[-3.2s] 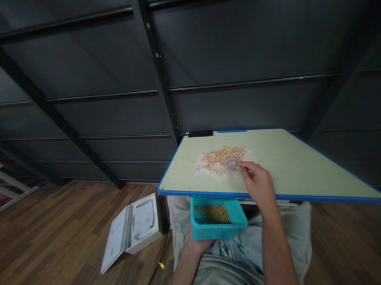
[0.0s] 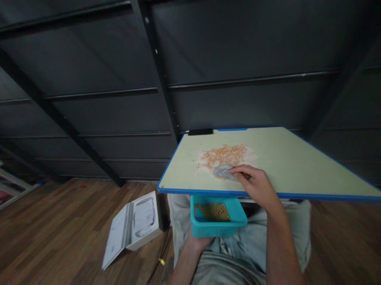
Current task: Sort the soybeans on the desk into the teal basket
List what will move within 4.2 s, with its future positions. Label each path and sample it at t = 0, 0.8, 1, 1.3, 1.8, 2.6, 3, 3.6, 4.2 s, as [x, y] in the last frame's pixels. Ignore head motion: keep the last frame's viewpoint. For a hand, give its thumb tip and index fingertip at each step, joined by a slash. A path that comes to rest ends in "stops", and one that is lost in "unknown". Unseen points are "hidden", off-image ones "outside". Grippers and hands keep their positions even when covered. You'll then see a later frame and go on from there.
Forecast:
clear plastic protractor: [224, 171] [224, 171] [223, 173] [223, 175] [222, 176] [222, 179] [223, 180] [223, 176] [227, 167]
right hand: [236, 173]/[228, 173] [236, 173]/[228, 174] [235, 175]/[227, 176] [235, 176]/[228, 178] [235, 177]/[227, 179] [235, 180]/[227, 182] [235, 181]/[227, 183] [235, 178]/[227, 179] [239, 171]/[230, 170]

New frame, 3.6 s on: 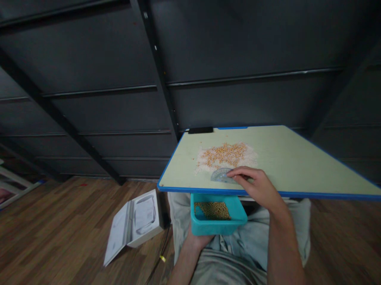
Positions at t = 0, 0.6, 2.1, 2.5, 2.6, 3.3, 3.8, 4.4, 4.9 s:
clear plastic protractor: [223, 175] [227, 165] stops
right hand: [235, 176]/[227, 178] [239, 169]/[230, 168] stops

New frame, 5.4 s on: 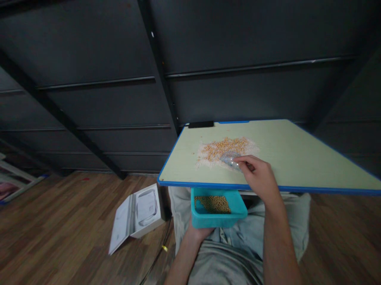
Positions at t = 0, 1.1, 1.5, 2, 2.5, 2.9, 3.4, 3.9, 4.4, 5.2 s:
clear plastic protractor: [231, 159] [232, 159] [231, 160] [232, 156] [242, 152] [245, 153] [237, 159] [231, 159] [228, 162] [225, 167]
right hand: [240, 163]/[233, 163] [241, 163]/[233, 163] [241, 162]/[233, 163] [243, 161]/[235, 160] [251, 157]/[243, 153] [251, 157]/[244, 152] [243, 160]/[235, 156] [240, 162]/[231, 159] [238, 165]/[229, 165] [237, 169]/[228, 170]

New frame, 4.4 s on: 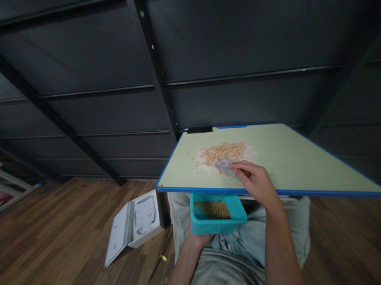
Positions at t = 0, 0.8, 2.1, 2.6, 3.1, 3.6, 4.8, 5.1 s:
clear plastic protractor: [226, 166] [223, 172] [224, 169] [227, 166] [224, 169] [223, 173] [223, 180] [223, 175]
right hand: [237, 169]/[228, 169] [235, 174]/[226, 175] [236, 171]/[228, 172] [238, 169]/[230, 168] [236, 171]/[227, 172] [235, 174]/[228, 176] [237, 180]/[230, 183] [236, 176]/[228, 179]

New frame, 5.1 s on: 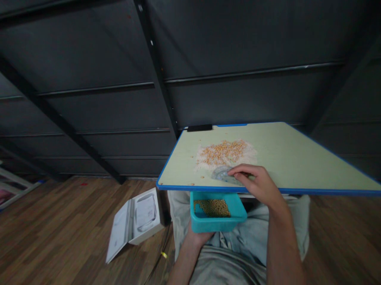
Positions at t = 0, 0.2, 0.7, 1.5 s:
clear plastic protractor: [223, 173] [224, 171] [228, 166] [225, 170]
right hand: [236, 174]/[228, 177] [236, 171]/[229, 174] [239, 168]/[231, 169] [236, 170]/[229, 172]

